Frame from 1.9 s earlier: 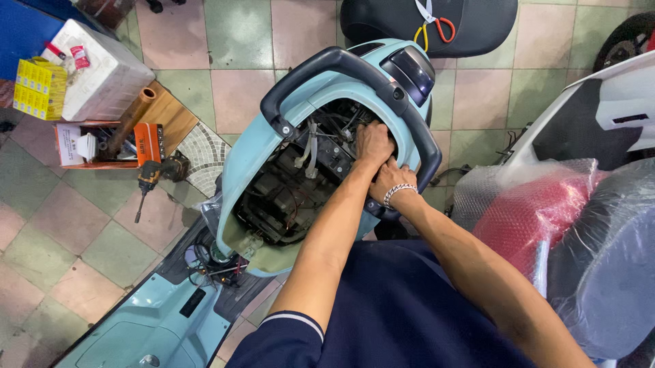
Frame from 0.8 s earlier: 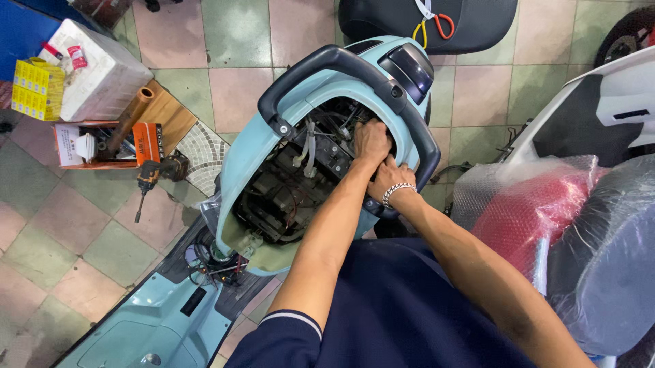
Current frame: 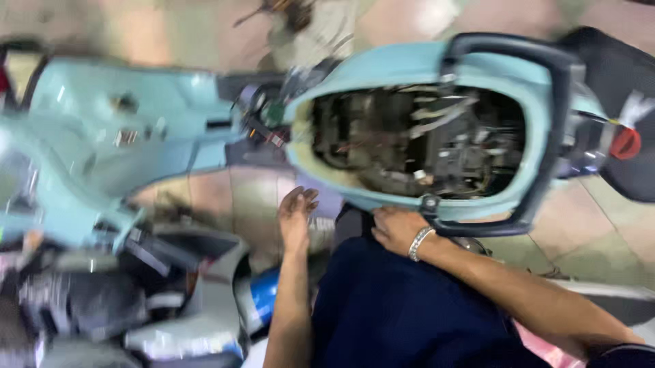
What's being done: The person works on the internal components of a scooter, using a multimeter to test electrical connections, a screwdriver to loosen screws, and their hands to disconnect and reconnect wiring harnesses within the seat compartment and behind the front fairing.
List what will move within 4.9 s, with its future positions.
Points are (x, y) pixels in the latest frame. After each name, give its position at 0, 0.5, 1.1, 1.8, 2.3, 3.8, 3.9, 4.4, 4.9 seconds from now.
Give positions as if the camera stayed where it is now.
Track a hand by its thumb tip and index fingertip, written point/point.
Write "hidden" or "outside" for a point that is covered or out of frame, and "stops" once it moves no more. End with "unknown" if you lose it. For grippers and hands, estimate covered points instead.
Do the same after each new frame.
green digital multimeter: hidden (286, 118) (286, 118) (270, 144) (400, 213) (600, 295) (606, 298) (578, 314) (559, 305)
left hand: (303, 198)/(306, 192) (303, 192)/(305, 189) (306, 138)/(295, 144) (278, 155)/(272, 155) (387, 267)/(366, 255) (602, 348)/(532, 324) (608, 356)/(536, 326) (542, 344)/(580, 342) (529, 324)/(521, 288)
right hand: (373, 234)/(375, 215) (334, 200)/(337, 178) (346, 185)/(350, 170) (333, 194)/(339, 170) (419, 196)/(408, 169) (610, 286)/(610, 213) (610, 290)/(616, 216) (607, 273)/(585, 206) (591, 271)/(569, 209)

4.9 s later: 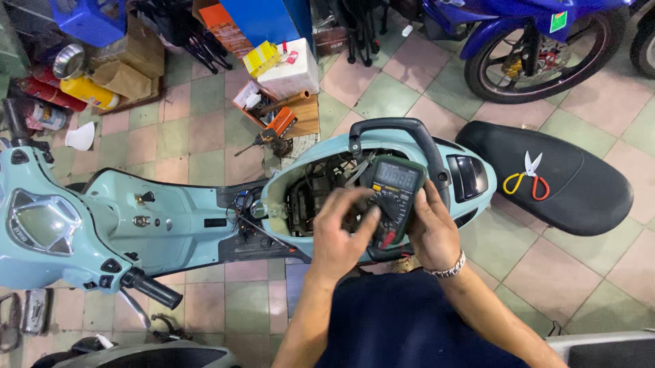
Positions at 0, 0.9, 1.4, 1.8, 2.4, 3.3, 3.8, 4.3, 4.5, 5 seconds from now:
green digital multimeter: (390, 200) (364, 200) (358, 194) (425, 191) (492, 137) (401, 169) stops
red test probe with lead: hidden hidden hidden (412, 256) (256, 339) (318, 242) (408, 218) (510, 209) (425, 199) (388, 208)
black test probe with lead: hidden hidden hidden hidden hidden (334, 226) (413, 232) (534, 217) (433, 205) (397, 210)
left hand: (371, 208)/(364, 192) (374, 220)/(358, 208) (380, 233)/(359, 216) (400, 268)/(399, 264) (258, 363)/(261, 362) (357, 259)/(353, 257) (340, 226)/(338, 221) (356, 222)/(359, 219) (355, 218)/(358, 216) (367, 211)/(368, 219)
right hand: (421, 193)/(412, 171) (398, 176)/(376, 176) (382, 177)/(371, 164) (445, 185)/(435, 176) (519, 127)/(505, 127) (354, 224)/(341, 240) (419, 232)/(407, 234) (520, 215)/(524, 203) (434, 209)/(432, 207) (394, 215)/(387, 212)

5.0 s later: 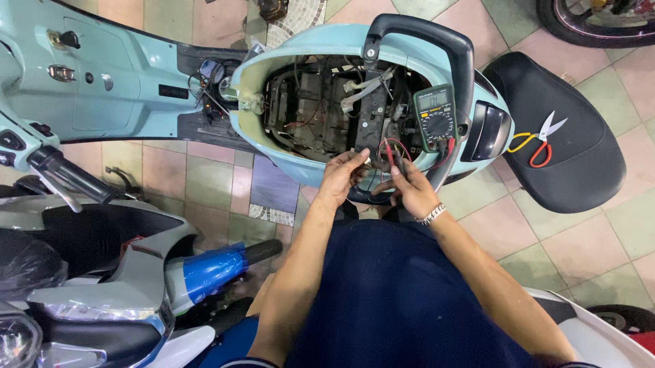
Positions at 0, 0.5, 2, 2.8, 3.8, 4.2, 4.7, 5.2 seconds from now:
red test probe with lead: (390, 156) (388, 159) (384, 185) (396, 179) (416, 162) (393, 176) (395, 184) (356, 183)
black test probe with lead: (400, 162) (398, 164) (401, 189) (420, 179) (444, 151) (419, 168) (422, 166) (398, 168)
white wiring connector: (364, 154) (370, 161) (365, 169) (374, 167) (389, 159) (375, 163) (365, 169) (367, 163)
left hand: (364, 153)/(362, 161) (369, 157)/(371, 162) (367, 176)/(368, 162) (375, 175)/(371, 156) (382, 156)/(389, 154) (387, 183)/(388, 163) (376, 185)/(380, 173) (359, 179)/(365, 166)
right hand: (395, 167)/(387, 159) (392, 171)/(384, 162) (394, 195)/(397, 214) (406, 184)/(407, 188) (430, 160)/(434, 167) (407, 175)/(412, 178) (409, 169)/(409, 166) (414, 170)/(410, 153)

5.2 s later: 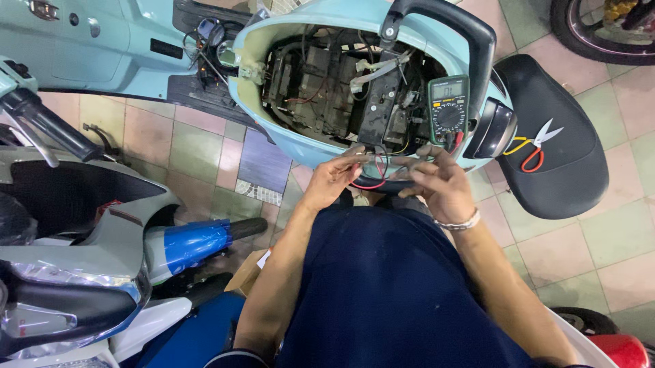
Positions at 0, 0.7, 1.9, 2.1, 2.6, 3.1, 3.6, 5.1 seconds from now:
black test probe with lead: (402, 167) (389, 171) (379, 180) stops
right hand: (420, 170)/(416, 152) (377, 173)/(381, 161) (369, 176)/(371, 162) stops

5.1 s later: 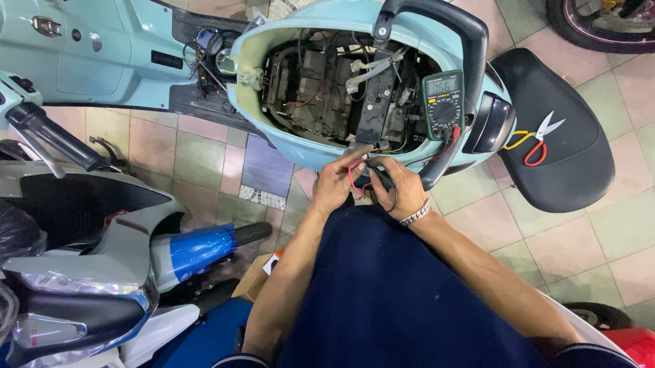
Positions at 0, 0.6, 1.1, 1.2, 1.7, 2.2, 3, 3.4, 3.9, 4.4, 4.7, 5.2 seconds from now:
green digital multimeter: (443, 104) (443, 104) (443, 104) (443, 104) (438, 107) (233, 145) (238, 110) hidden hidden hidden hidden hidden
red test probe with lead: (354, 167) (354, 167) (379, 157) (379, 161) (323, 150) (228, 220) hidden hidden hidden hidden hidden hidden
black test probe with lead: (382, 176) (382, 176) (389, 168) (379, 169) (342, 160) hidden hidden hidden hidden hidden hidden hidden
white wiring connector: (365, 156) (366, 158) (352, 117) (352, 117) (352, 117) (352, 117) (359, 118) (382, 135) (377, 161) (389, 164) (392, 166) (397, 178)
left hand: (365, 166)/(368, 148) (365, 167)/(368, 149) (367, 167)/(370, 147) (378, 168)/(377, 151) (354, 150)/(359, 152) (251, 173)/(249, 158) (250, 127)/(250, 127) (255, 120)/(248, 122) (203, 112)/(197, 106) (378, 168)/(391, 157) (372, 176)/(378, 166) (373, 170)/(384, 163)
right hand: (371, 173)/(374, 160) (372, 174)/(374, 160) (388, 169)/(390, 145) (387, 171)/(394, 133) (418, 135)/(465, 97) (271, 211)/(274, 149) (357, 135)/(374, 131) (383, 151)/(391, 149) (379, 172)/(387, 165) (387, 178)/(393, 167) (390, 175)/(397, 167) (394, 189)/(402, 182)

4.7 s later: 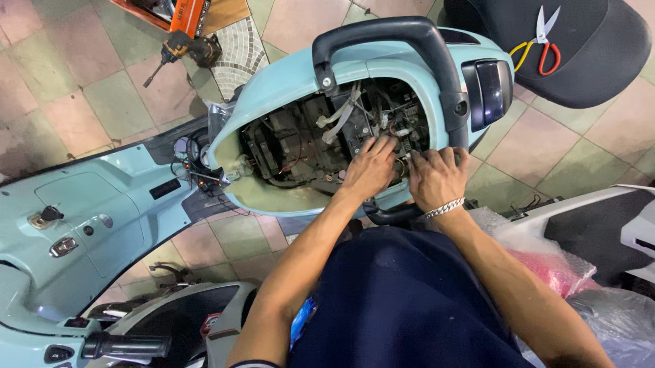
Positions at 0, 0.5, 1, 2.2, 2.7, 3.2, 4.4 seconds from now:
white wiring connector: (408, 156) (420, 165) (378, 189) hidden hidden hidden hidden
left hand: (392, 169)/(393, 156) (391, 163)/(397, 151) (385, 155)/(395, 144) (232, 163)/(226, 160) (230, 159)/(224, 156) (230, 163)/(227, 162) (257, 170)/(253, 167)
right hand: (411, 164)/(413, 153) (422, 174)/(426, 164) (389, 208)/(387, 187) (267, 187)/(266, 174) (268, 185)/(267, 171) (270, 182)/(269, 169) (267, 177)/(266, 164)

